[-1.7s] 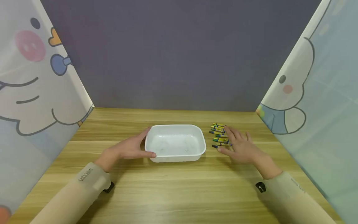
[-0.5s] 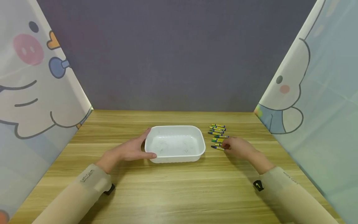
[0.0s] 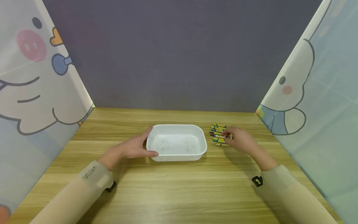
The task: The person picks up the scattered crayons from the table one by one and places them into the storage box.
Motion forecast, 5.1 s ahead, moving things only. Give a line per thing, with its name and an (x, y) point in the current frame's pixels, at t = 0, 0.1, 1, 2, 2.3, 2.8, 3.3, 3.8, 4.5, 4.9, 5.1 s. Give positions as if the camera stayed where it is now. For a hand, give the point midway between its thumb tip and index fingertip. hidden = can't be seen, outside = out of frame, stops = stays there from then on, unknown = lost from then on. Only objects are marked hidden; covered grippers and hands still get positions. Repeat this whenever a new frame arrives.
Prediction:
dark blue crayon with yellow wrapper: (218, 136) (215, 133) (160, 131) (161, 138) stops
right hand: (224, 140) (221, 136) (163, 133) (163, 140) (163, 140) (163, 139) (162, 138) (173, 129) (226, 147) (228, 149) (228, 149)

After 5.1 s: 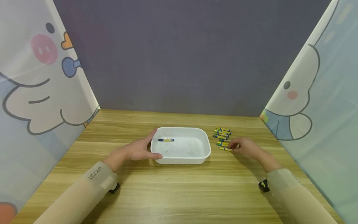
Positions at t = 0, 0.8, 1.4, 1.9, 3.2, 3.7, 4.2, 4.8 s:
yellow-green crayon with yellow wrapper: (227, 149) (210, 133) (180, 136) (167, 139) (166, 143) stops
right hand: (232, 153) (214, 135) (183, 139) (169, 140) (168, 145) (167, 142) (187, 135) (230, 141)

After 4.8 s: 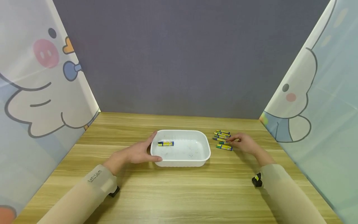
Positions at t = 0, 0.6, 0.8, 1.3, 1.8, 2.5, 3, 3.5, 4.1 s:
dark green crayon with yellow wrapper: (226, 143) (226, 143) (225, 142) (214, 135) (192, 134) (165, 143) (165, 146) stops
right hand: (230, 143) (230, 145) (230, 144) (218, 137) (195, 137) (167, 144) (167, 148) (166, 150) (166, 145)

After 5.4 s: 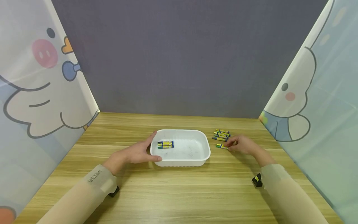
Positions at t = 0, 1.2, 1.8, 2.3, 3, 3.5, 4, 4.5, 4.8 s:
green crayon with yellow wrapper: (223, 147) (212, 136) (177, 141) (164, 146) (165, 150) stops
right hand: (228, 151) (216, 140) (179, 143) (166, 147) (165, 153) (165, 153) (173, 140) (214, 139) (228, 149)

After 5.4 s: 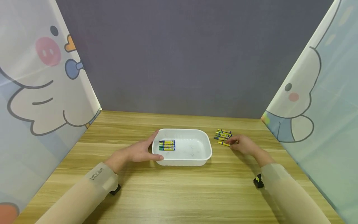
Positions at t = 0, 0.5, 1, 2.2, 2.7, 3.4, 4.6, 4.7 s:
yellow crayon with yellow wrapper: (225, 144) (219, 138) (204, 135) (166, 149) stops
right hand: (230, 147) (224, 141) (208, 137) (168, 150) (168, 155) (170, 144) (224, 141) (223, 141)

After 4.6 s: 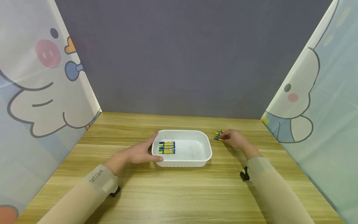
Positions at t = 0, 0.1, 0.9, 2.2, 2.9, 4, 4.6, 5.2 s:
blue crayon with yellow wrapper: (222, 139) (222, 139) (211, 132) (166, 153) stops
right hand: (223, 142) (223, 142) (213, 135) (166, 156) (165, 158) (217, 135) (226, 139) (226, 141)

